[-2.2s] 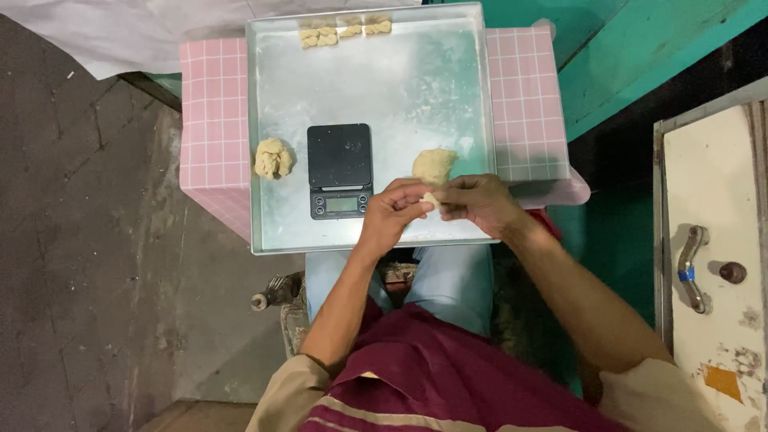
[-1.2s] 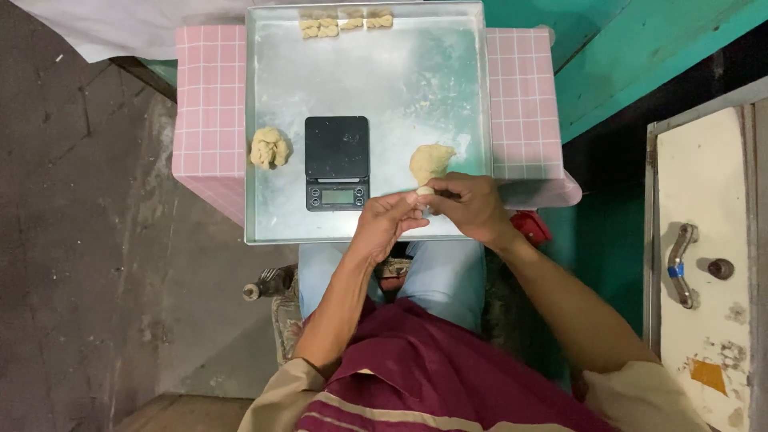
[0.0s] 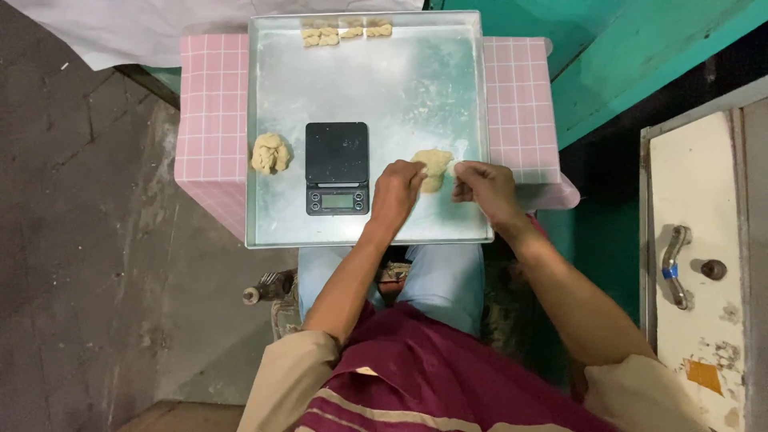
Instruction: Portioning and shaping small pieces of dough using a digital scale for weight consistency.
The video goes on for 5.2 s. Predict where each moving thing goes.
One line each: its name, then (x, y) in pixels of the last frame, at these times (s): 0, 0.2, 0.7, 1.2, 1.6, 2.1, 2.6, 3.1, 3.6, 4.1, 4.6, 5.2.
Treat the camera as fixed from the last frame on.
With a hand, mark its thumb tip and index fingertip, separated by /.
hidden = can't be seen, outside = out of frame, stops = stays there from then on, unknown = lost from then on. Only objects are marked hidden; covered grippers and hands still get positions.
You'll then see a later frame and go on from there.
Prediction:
small piece of dough: (452, 170) (448, 171) (427, 189) (416, 202) (410, 200) (407, 196) (433, 205) hidden hidden hidden hidden hidden
left hand: (425, 175)/(424, 167) (426, 170)/(425, 166) (428, 194)/(425, 181) (418, 204)/(417, 191) (411, 201)/(410, 199) (405, 188)/(409, 172) (441, 212)/(447, 193) (394, 188)/(412, 222) (438, 196)/(453, 191) (461, 203)/(469, 159) (443, 226)/(459, 212) (450, 243)/(465, 146)
right hand: (457, 167)/(455, 169) (453, 170)/(450, 171) (436, 184)/(433, 192) (421, 195)/(429, 207) (417, 211)/(415, 191) (412, 198)/(410, 183) (431, 179)/(424, 165) (437, 178)/(420, 168) (458, 209)/(440, 148) (463, 227)/(451, 152) (468, 254)/(476, 165) (439, 175)/(488, 132)

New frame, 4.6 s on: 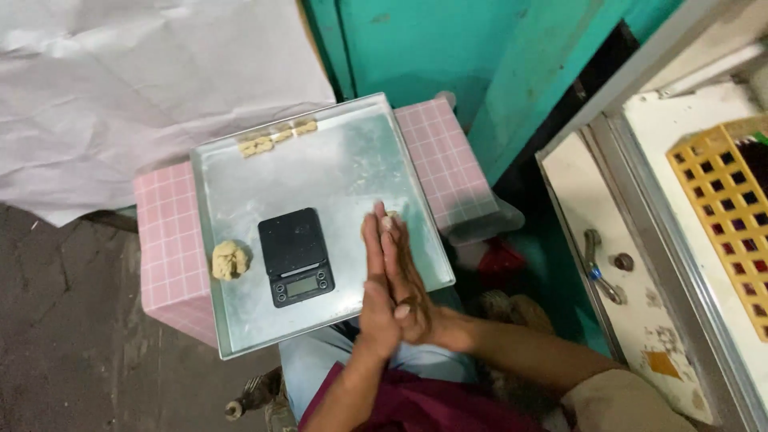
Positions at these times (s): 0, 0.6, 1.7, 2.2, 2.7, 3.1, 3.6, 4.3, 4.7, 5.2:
small piece of dough: hidden hidden (359, 250) (355, 260) (360, 275) (355, 259) (371, 283) (345, 275) (331, 304) hidden
left hand: (392, 288)/(409, 268) (389, 307)/(382, 216) (349, 256)/(350, 236) (352, 264)/(353, 249) (351, 266)/(369, 274) (353, 266)/(356, 256) (371, 294)/(365, 271) (357, 273)/(360, 268) (343, 297)/(350, 283) (290, 338)/(313, 344)
right hand: (401, 316)/(389, 232) (368, 246)/(399, 198) (358, 263)/(352, 242) (358, 267)/(356, 255) (362, 282)/(355, 265) (359, 265)/(355, 252) (383, 278)/(379, 276) (355, 277)/(353, 269) (341, 301)/(330, 285) (256, 409)/(247, 381)

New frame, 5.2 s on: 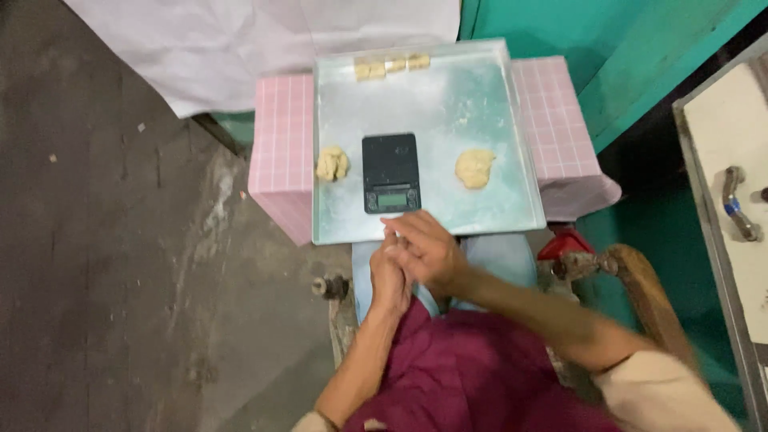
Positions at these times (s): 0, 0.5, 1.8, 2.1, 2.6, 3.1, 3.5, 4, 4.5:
left hand: (390, 229)/(409, 239) (406, 254)/(438, 235) (428, 263)/(430, 250) (409, 264)/(408, 253) (371, 251)/(372, 245) (378, 255)/(383, 247) (384, 186)/(380, 176) (362, 172)/(361, 163) (352, 196)/(339, 188)
right hand: (382, 248)/(379, 223) (441, 284)/(421, 212) (443, 252)/(425, 233) (461, 234)/(453, 225) (411, 244)/(412, 206) (410, 248)/(420, 199) (430, 270)/(427, 266) (431, 263)/(431, 261) (439, 238)/(443, 236)

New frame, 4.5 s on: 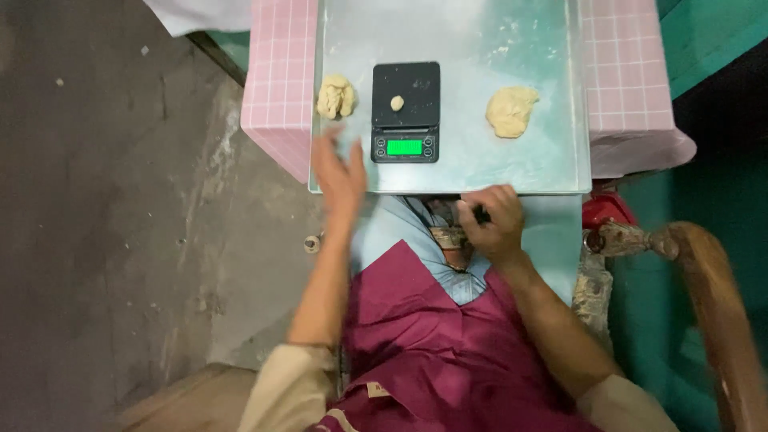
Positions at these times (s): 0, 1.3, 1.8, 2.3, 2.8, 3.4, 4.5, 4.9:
left hand: (356, 141)/(341, 130) (408, 198)/(380, 143) (411, 200)/(382, 146) (408, 201)/(381, 156) (396, 128)/(379, 95) (461, 151)/(470, 134) (599, 117)/(570, 58) (617, 129)/(561, 59)
right hand: (457, 200)/(462, 198) (480, 167)/(480, 163) (483, 173)/(481, 166) (485, 178)/(484, 180) (485, 196)/(491, 182) (463, 87)/(425, 99) (619, 117)/(576, 41) (641, 65)/(602, 29)

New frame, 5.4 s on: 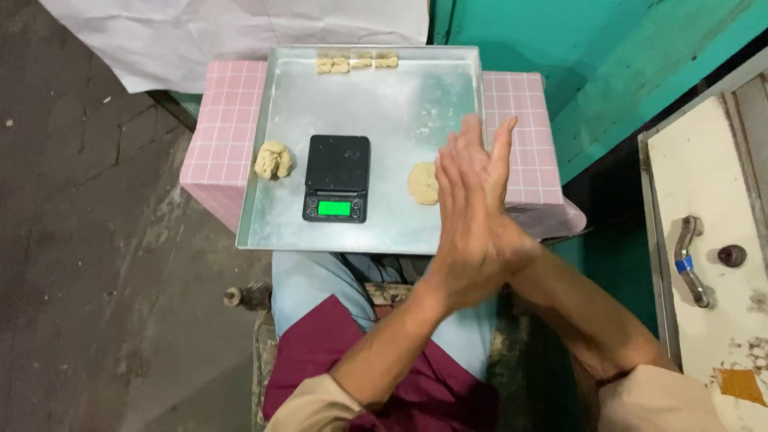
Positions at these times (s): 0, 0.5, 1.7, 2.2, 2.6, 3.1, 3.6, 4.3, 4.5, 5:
small piece of dough: hidden (465, 214) hidden (449, 215) (401, 231) (419, 194) (402, 188) (402, 186) (401, 191) (396, 183)
left hand: (522, 217)/(466, 151) (491, 228)/(452, 174) (359, 182)/(373, 148) (454, 221)/(433, 182) (373, 197)/(389, 172) (430, 203)/(426, 188) (407, 197)/(395, 197) (404, 196)/(398, 193) (406, 199)/(397, 194) (392, 192)/(406, 209)
right hand: (516, 128)/(473, 124) (509, 150)/(480, 124) (396, 226)/(389, 171) (480, 160)/(458, 134) (408, 208)/(398, 170) (444, 149)/(407, 147) (381, 193)/(380, 182) (383, 188)/(371, 177) (385, 179)/(369, 180) (386, 183)/(373, 179)

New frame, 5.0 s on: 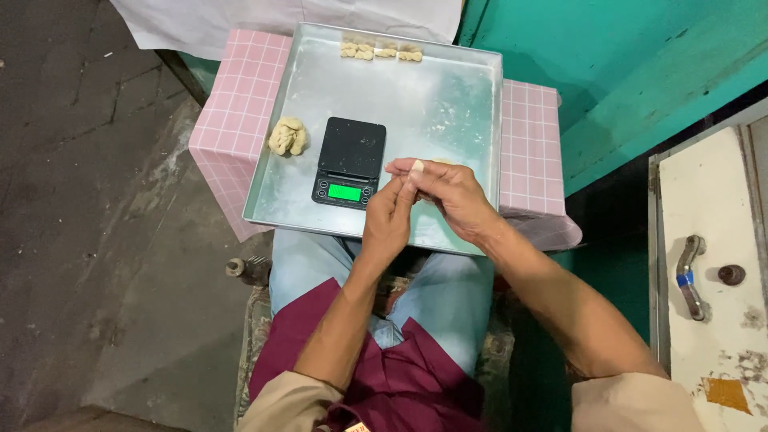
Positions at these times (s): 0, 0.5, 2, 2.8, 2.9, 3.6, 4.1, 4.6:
left hand: (417, 175)/(428, 194) (420, 177)/(430, 193) (424, 188)/(431, 194) (428, 187)/(430, 193) (428, 190)/(429, 194) (424, 187)/(422, 203) (430, 192)/(431, 201) (424, 182)/(435, 196)
right hand: (412, 165)/(398, 160) (418, 158)/(404, 155) (422, 160)/(419, 158) (422, 158)/(414, 159) (422, 157)/(418, 160) (399, 178)/(398, 168) (422, 160)/(414, 160) (428, 155)/(414, 155)

